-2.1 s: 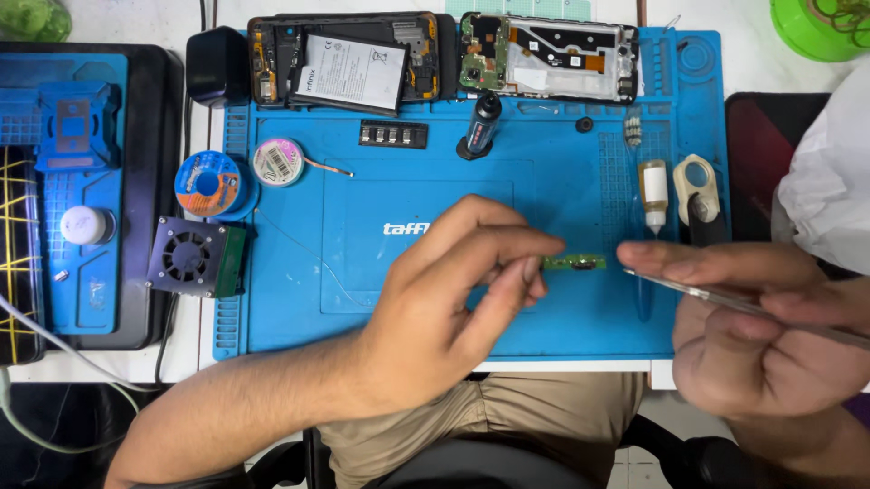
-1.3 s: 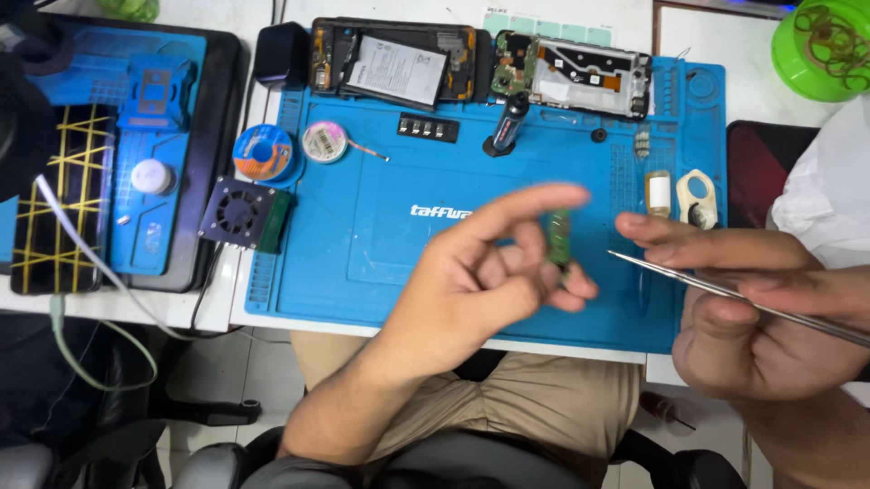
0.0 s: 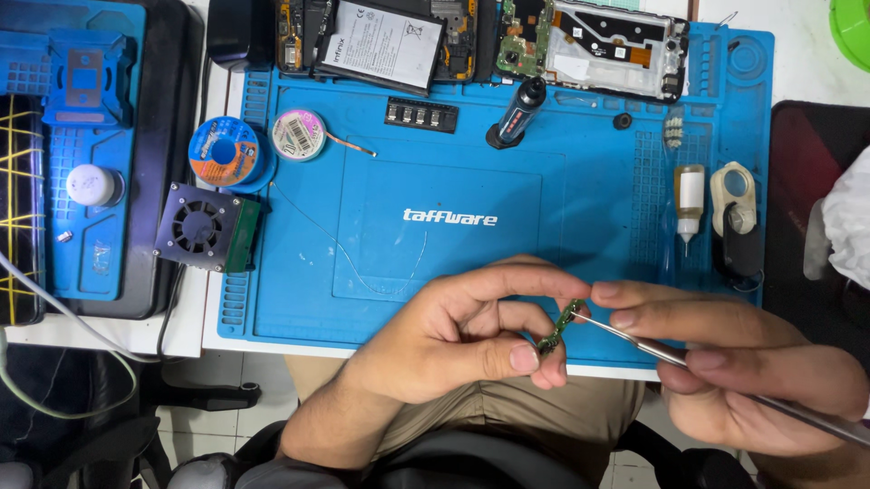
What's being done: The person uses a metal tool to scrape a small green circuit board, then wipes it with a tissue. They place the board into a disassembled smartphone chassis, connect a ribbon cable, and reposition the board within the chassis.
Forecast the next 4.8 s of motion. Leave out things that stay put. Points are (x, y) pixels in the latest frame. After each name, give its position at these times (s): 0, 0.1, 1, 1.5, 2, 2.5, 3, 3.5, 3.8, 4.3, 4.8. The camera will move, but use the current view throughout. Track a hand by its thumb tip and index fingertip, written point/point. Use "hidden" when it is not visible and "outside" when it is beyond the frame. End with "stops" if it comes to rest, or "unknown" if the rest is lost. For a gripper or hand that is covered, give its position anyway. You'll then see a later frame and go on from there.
metal tweezers: (727, 380) (727, 381) (718, 374) (714, 376) (723, 370) (724, 370) (724, 368) (710, 366) (711, 366) (717, 365) (719, 365)
right hand: (665, 373)/(672, 338) (662, 376)/(672, 342) (672, 372)/(671, 340) (660, 378)/(661, 345) (687, 355)/(667, 342) (688, 363)/(674, 343) (691, 364)/(678, 346) (655, 376)/(659, 335) (658, 380)/(661, 338) (677, 364)/(659, 343) (684, 357)/(667, 341)

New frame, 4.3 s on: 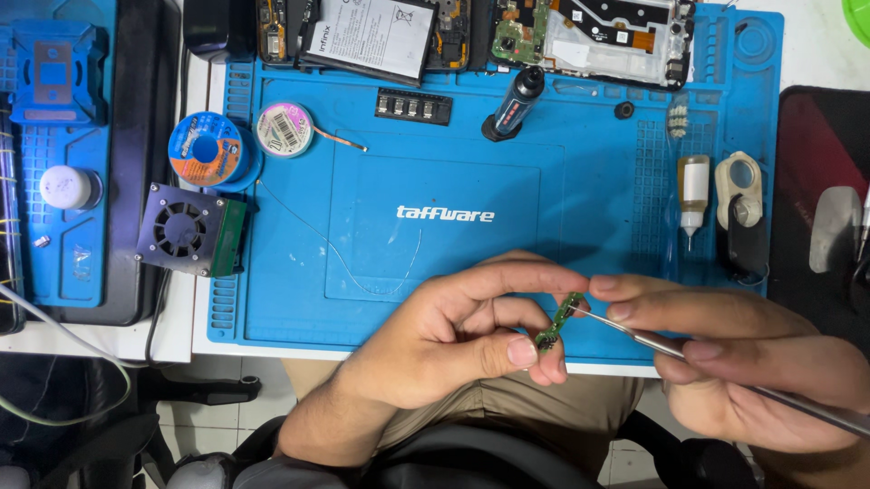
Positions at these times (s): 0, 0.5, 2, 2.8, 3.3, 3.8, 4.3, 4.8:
metal tweezers: (727, 372) (728, 371) (725, 376) (724, 379) (720, 380) (718, 375) (726, 374) (834, 324)
right hand: (684, 367)/(667, 348) (691, 360)/(675, 346) (677, 385)/(676, 348) (674, 363)/(641, 337) (658, 391)/(660, 350) (661, 388)/(658, 344) (685, 348)/(633, 321) (825, 336)/(811, 301)

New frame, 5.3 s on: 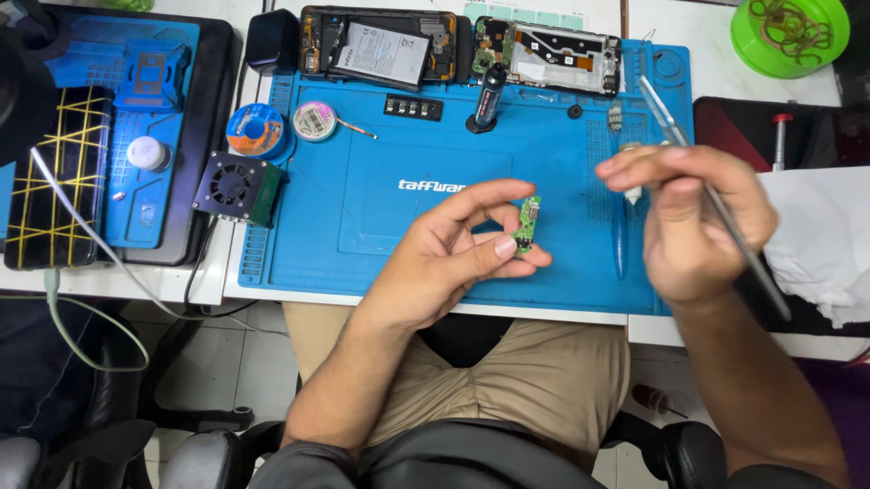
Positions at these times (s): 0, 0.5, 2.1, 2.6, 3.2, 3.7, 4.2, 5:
small green circuit board: (527, 223) (501, 202) (507, 221) (493, 230) (487, 231) (496, 223) stops
metal tweezers: hidden (454, 359) (457, 289) (477, 260) (527, 312) (562, 323) (564, 312) outside
silver UV lamp: hidden hidden hidden hidden hidden (446, 219) (451, 198) (447, 208)
left hand: (507, 245)/(526, 191) (500, 224)/(493, 172) outside unknown
right hand: (672, 191)/(662, 161) (518, 245)/(543, 209) (522, 239)/(528, 209) (511, 247)/(519, 217) (505, 245)/(512, 214) (510, 240)/(524, 204) (504, 246)/(520, 209) outside

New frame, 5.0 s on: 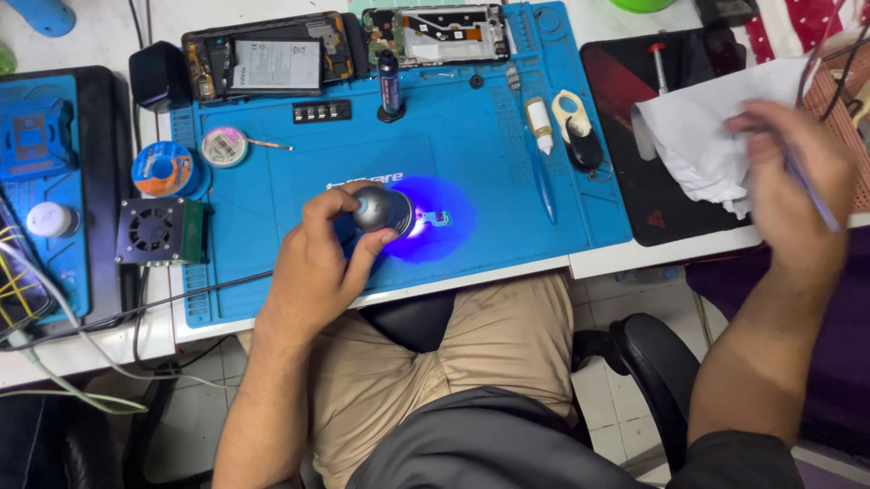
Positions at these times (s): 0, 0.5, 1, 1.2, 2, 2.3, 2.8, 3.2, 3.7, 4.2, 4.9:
metal tweezers: (802, 174) (709, 177) (647, 219) (622, 181) (622, 181) (622, 181) (622, 181) (622, 181) (660, 169) (730, 178) (658, 295)
silver UV lamp: (381, 212) (396, 215) (409, 218) (396, 227) stops
black solder mask tube: (390, 87) (390, 87) (390, 87) (390, 87) (422, 112) (433, 123) hidden hidden hidden hidden hidden
small black cap: (476, 82) (476, 82) (476, 82) (476, 82) (485, 86) (483, 111) hidden hidden hidden hidden hidden
white tissue: (707, 136) (707, 136) (707, 136) (707, 136) (707, 136) (707, 136) (707, 136) (707, 136) (707, 136) (705, 117) (578, 189)
left hand: (389, 235)/(346, 198) (403, 239)/(372, 199) (420, 246)/(405, 205) (400, 209)/(363, 140) (414, 136)/(419, 91) (426, 149)/(435, 106) (357, 98)/(366, 55) (126, 73)/(111, 41) (136, 62)/(122, 32) (165, 35)/outside (533, 199)/(532, 173)
right hand: (749, 130)/(751, 110) (677, 152)/(691, 146) (697, 184)/(657, 155) (660, 136)/(646, 107) (497, 102)/(501, 36) (491, 126)/(494, 59) (491, 117)/(484, 86) (684, 181)/(698, 160) (653, 190)/(682, 158) (694, 178)/(700, 171) (618, 274)/(614, 237)

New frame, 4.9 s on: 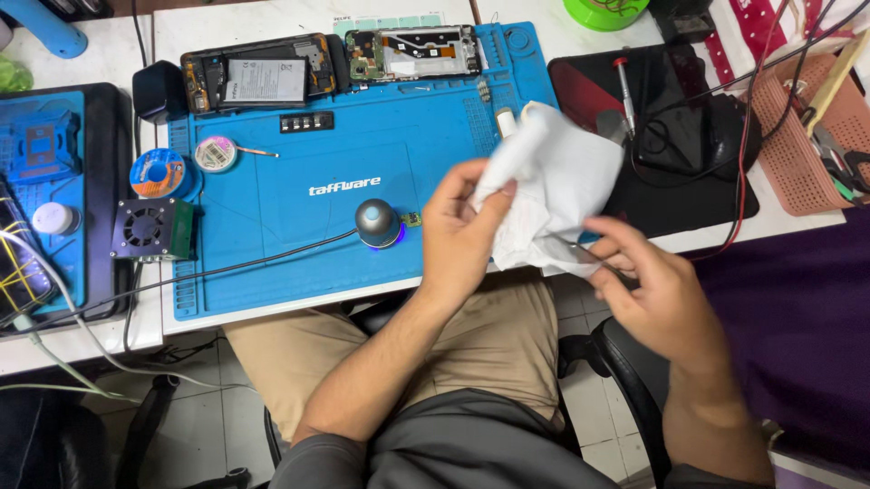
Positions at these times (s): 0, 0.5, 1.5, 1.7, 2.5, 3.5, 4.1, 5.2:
metal tweezers: (598, 261) (576, 257) (600, 273) (589, 275) hidden (628, 123) stops
silver UV lamp: (377, 221) (377, 221) (377, 221) (377, 221) hidden (357, 214) (361, 193) (367, 200)
white tissue: (546, 183) (549, 233) (562, 242) (549, 252) (613, 126) (624, 138) stops
left hand: (510, 198)/(508, 173) (519, 245)/(532, 226) (526, 254)/(542, 233) (520, 251)/(524, 234) (436, 229)/(445, 192) (369, 230)/(332, 205) (365, 205)/(336, 185) (369, 209)/(341, 188)
right hand: (591, 266)/(585, 231) (567, 265)/(564, 250) (568, 267)/(574, 252) (566, 270)/(571, 252) (601, 143)/(609, 119) (416, 228)/(408, 208) (416, 219)/(412, 205) (412, 218)/(408, 204)

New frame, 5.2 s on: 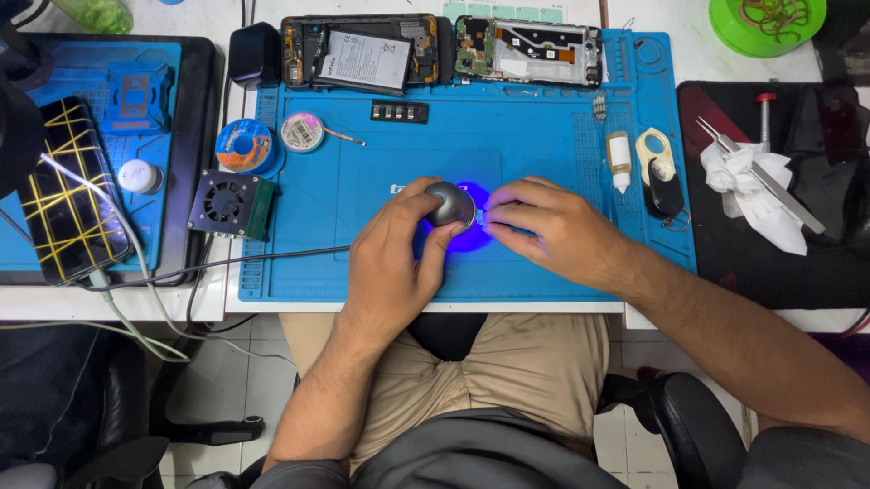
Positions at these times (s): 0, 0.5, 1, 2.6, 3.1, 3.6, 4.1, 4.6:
black strip of connectors: (400, 111) (400, 111) (407, 113) outside outside hidden hidden hidden
small flux bottle: (620, 160) (620, 160) (620, 160) (620, 160) (620, 160) (620, 160) (620, 160) (660, 143)
blue toothbrush: (604, 166) (604, 166) (604, 166) (604, 166) (604, 166) (604, 166) (604, 166) (647, 173)
left hand: (456, 224)/(434, 199) (470, 234)/(460, 199) (395, 129)/(395, 119) outside (394, 227)/(386, 190) (485, 218)/(475, 178) (484, 221)/(473, 182) (481, 231)/(471, 184)
right hand: (493, 235)/(492, 220) (487, 235)/(493, 208) (485, 242)/(487, 210) (484, 246)/(483, 212) outside outside (632, 242)/(640, 205) (638, 197)/(639, 168)

